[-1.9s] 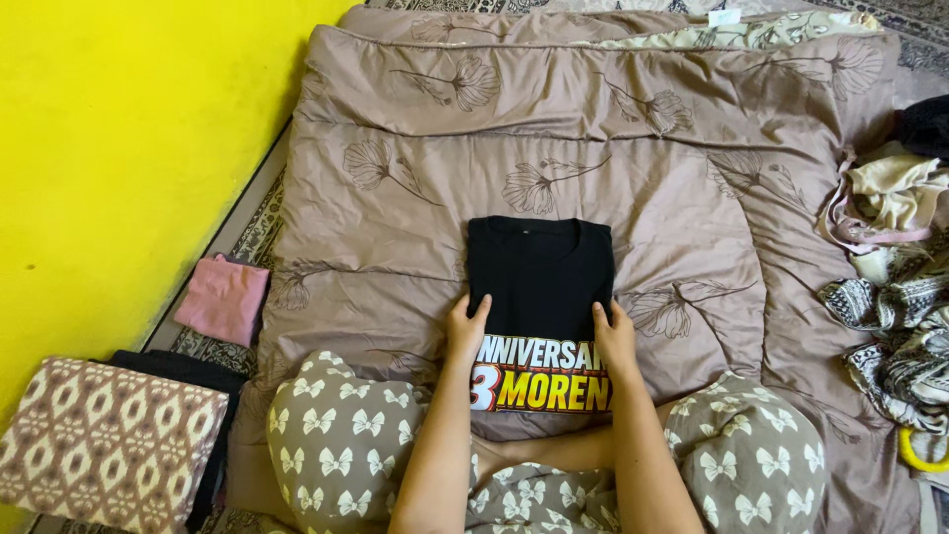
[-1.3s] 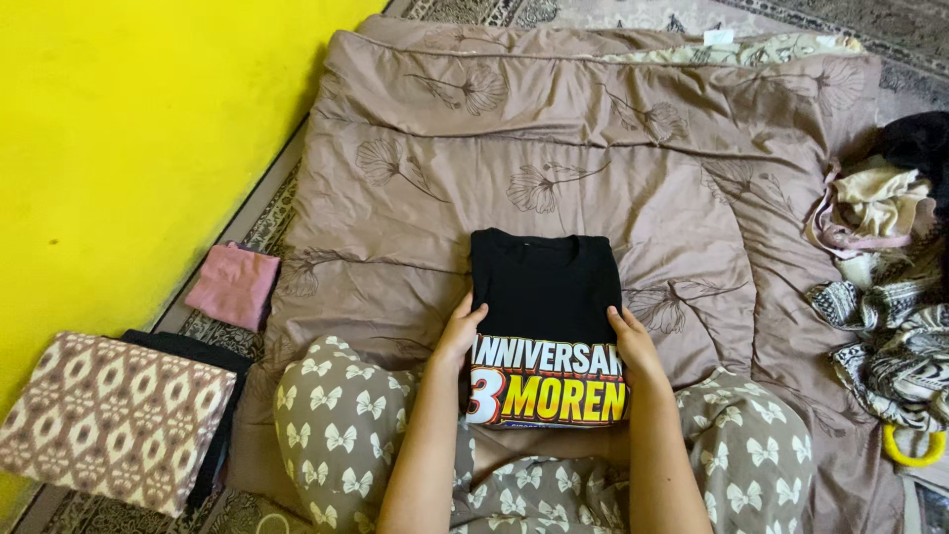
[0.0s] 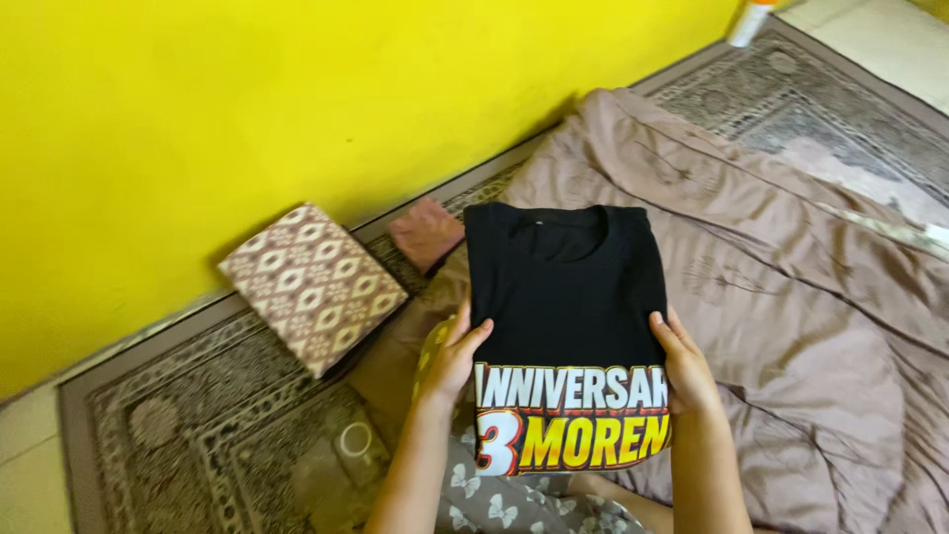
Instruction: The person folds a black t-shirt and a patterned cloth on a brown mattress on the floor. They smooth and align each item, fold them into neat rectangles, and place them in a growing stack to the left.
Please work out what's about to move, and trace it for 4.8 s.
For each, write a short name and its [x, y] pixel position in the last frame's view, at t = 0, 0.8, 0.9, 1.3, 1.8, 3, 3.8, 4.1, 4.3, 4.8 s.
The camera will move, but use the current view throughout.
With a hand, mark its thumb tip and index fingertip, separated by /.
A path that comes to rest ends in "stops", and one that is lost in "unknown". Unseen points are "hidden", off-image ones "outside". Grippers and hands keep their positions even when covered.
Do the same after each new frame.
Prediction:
black printed t-shirt: [568, 338] [731, 376] [732, 396] [706, 388] [723, 382] [672, 380] [714, 397] [697, 385] [685, 377] [655, 373]
left hand: [489, 325]/[475, 295] [641, 351]/[686, 365] [640, 358]/[683, 378] [697, 458]/[711, 398] [634, 351]/[645, 312] [645, 383]/[675, 359] [861, 533]/[877, 501] [833, 468]/[841, 476] [777, 409]/[783, 421] [753, 441]/[748, 399]
right hand: [658, 318]/[645, 299] [732, 465]/[718, 390] [703, 470]/[696, 388] [723, 409]/[747, 366] [819, 383]/[814, 361] [837, 492]/[853, 471] outside/[941, 518] [890, 482]/[930, 450] [826, 462]/[838, 431] [801, 481]/[811, 476]

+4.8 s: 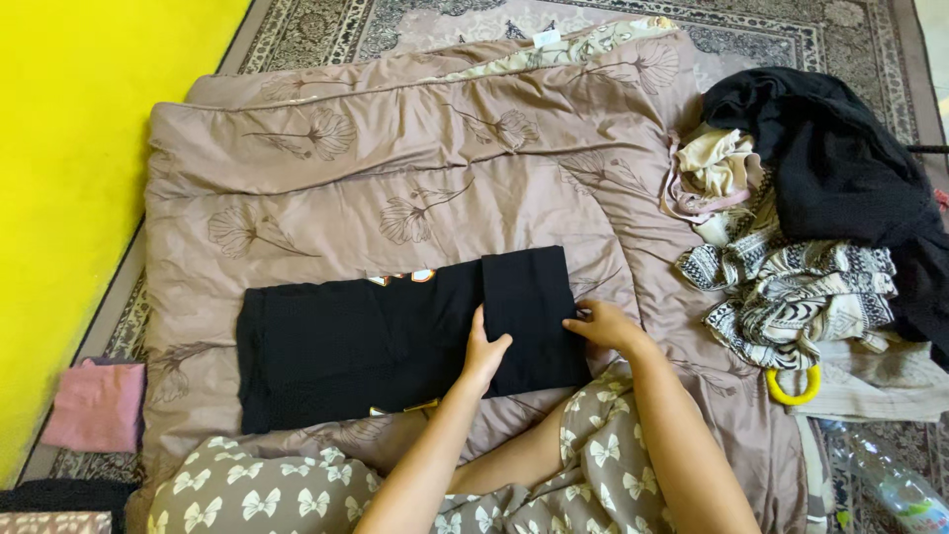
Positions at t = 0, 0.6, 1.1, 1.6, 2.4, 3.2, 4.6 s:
black printed t-shirt: [415, 340] [414, 341] [412, 339] [409, 339] [411, 339] [409, 341] [365, 361]
left hand: [511, 336]/[491, 300] [510, 339]/[483, 312] [498, 331]/[469, 298] [498, 330]/[473, 288] [516, 333]/[524, 303] [510, 309]/[487, 272] [463, 344]/[472, 335]
right hand: [569, 325]/[579, 308] [562, 345]/[570, 312] [555, 324]/[573, 307] [552, 300]/[569, 289] [539, 298]/[544, 260] [522, 288]/[534, 254] [511, 385]/[493, 361]

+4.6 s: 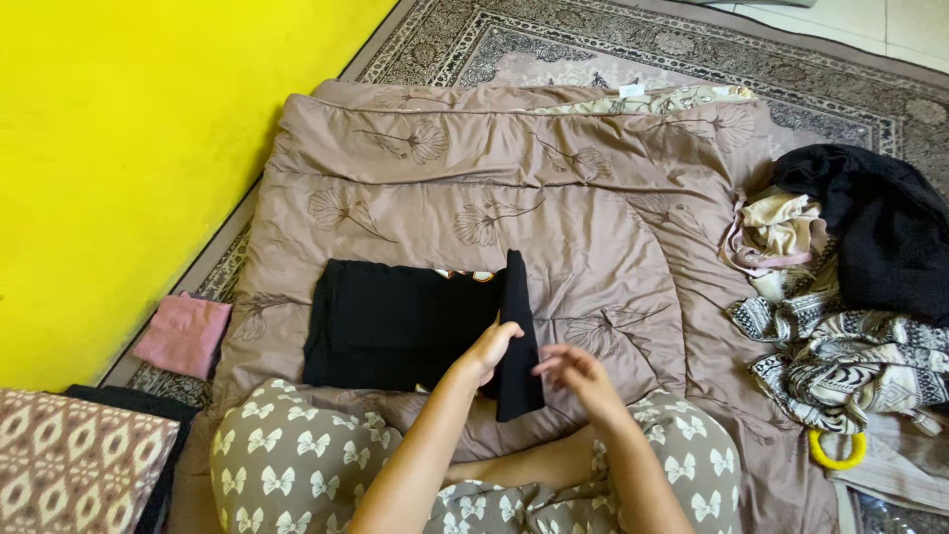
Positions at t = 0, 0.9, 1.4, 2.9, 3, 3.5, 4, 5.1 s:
black printed t-shirt: [427, 329] [446, 320] [422, 326] [419, 325] [414, 326] [415, 322] [414, 317] [420, 325]
left hand: [519, 330]/[526, 326] [407, 304]/[412, 312] [359, 314]/[370, 317] [362, 288]/[348, 267] [393, 294]/[384, 263] [408, 297]/[386, 268] [422, 299]/[425, 270] [432, 309]/[410, 274]
right hand: [559, 372]/[545, 349] [573, 340]/[562, 325] [520, 375]/[521, 347] [472, 402]/[468, 384] [469, 395]/[468, 377] [431, 342]/[440, 298] [432, 304]/[434, 268] [456, 330]/[463, 296]

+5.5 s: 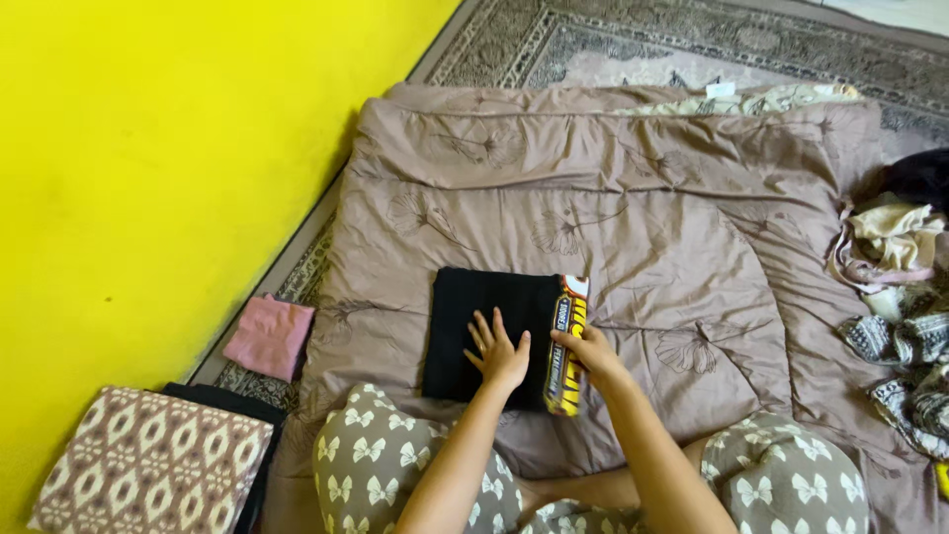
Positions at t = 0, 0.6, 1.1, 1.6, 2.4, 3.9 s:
black printed t-shirt: [506, 338] [577, 320] [565, 342] [565, 335] [570, 342] [575, 343]
left hand: [527, 335]/[493, 308] [488, 292]/[491, 282] [509, 386]/[492, 380] [507, 382]/[490, 387] [504, 348]/[495, 343] [538, 346]/[524, 307]
right hand: [552, 335]/[558, 332] [573, 446]/[552, 382] [613, 386]/[635, 358] [612, 390]/[632, 374] [622, 367]/[639, 369] [528, 306]/[525, 281]

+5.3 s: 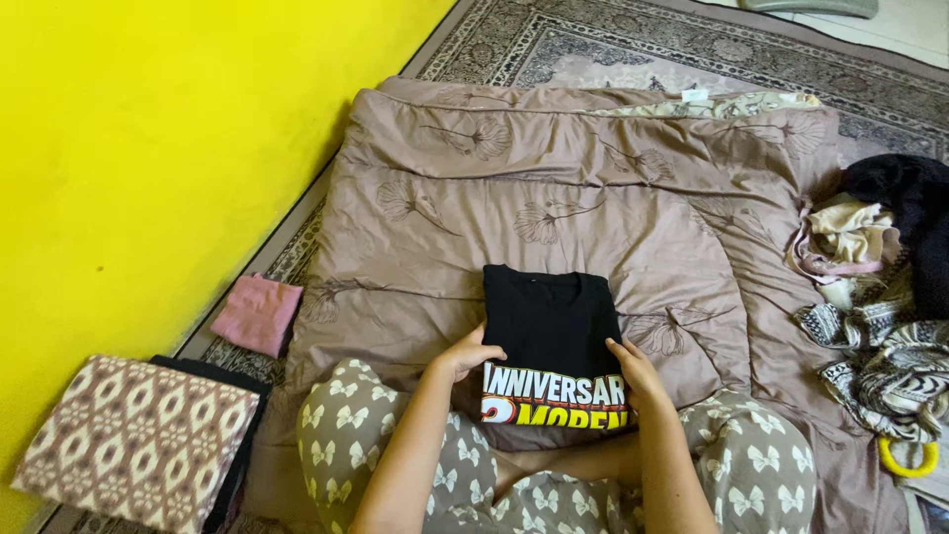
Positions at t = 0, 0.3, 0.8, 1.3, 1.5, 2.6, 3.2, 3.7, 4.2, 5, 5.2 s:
black printed t-shirt: [552, 347] [531, 342] [456, 353] [389, 379] [357, 390] [171, 451] [180, 431] stops
left hand: [503, 356]/[503, 314] [472, 363]/[463, 316] [361, 430]/[330, 374] [262, 508]/[218, 458] [223, 527]/[179, 487] outside [231, 427]/[164, 412] [587, 435]/[570, 345] [698, 441]/[709, 344] [759, 436]/[797, 341] [781, 437]/[815, 354]
right hand: [610, 342]/[618, 340] [589, 336]/[584, 320] [486, 331]/[477, 311] [375, 364]/[352, 333] [323, 375]/[300, 339] [206, 418]/[198, 418] [394, 410]/[377, 368] [652, 438]/[663, 373] [832, 493]/[893, 426] [945, 510]/outside [935, 504]/outside

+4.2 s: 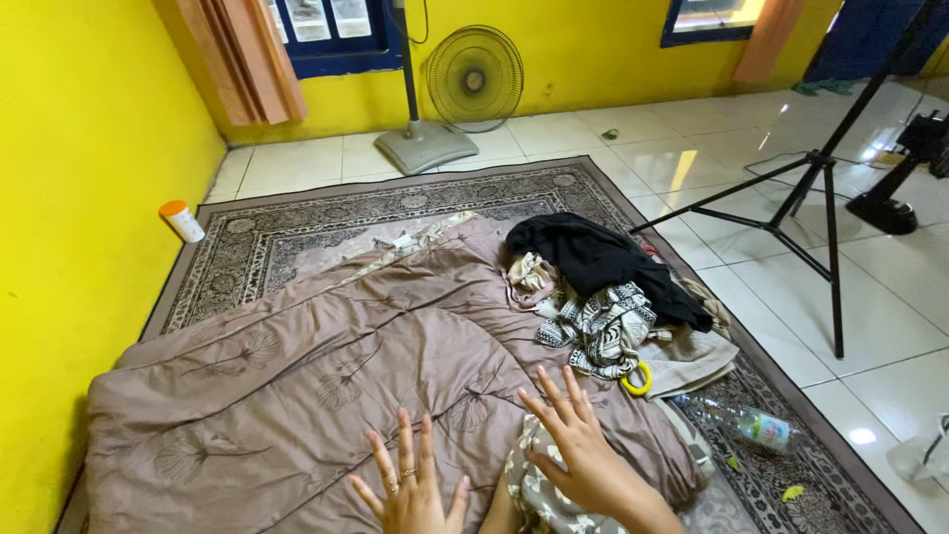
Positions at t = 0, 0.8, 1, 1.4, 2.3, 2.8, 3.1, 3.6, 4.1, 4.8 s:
black-and-white patterned cloth: [601, 329] [601, 329] [601, 329] [601, 329] [601, 329] [601, 329] [583, 322] [536, 335] [440, 420] [365, 468]
left hand: [468, 481]/[424, 408] [506, 446]/[477, 370] [516, 436]/[487, 373] [529, 421]/[510, 355] [565, 379]/[551, 329] [552, 375]/[541, 325] [551, 377]/[535, 331] [548, 330]/[535, 279] [458, 344]/[441, 295] [396, 469]/[360, 423]
right hand: [530, 455]/[520, 392] [593, 417]/[583, 356] [591, 417]/[584, 359] [595, 403]/[591, 349] [613, 358]/[620, 314] [590, 341]/[602, 310] [592, 336]/[606, 325] [546, 365]/[534, 343] [492, 434]/[484, 405] [436, 424]/[399, 397]

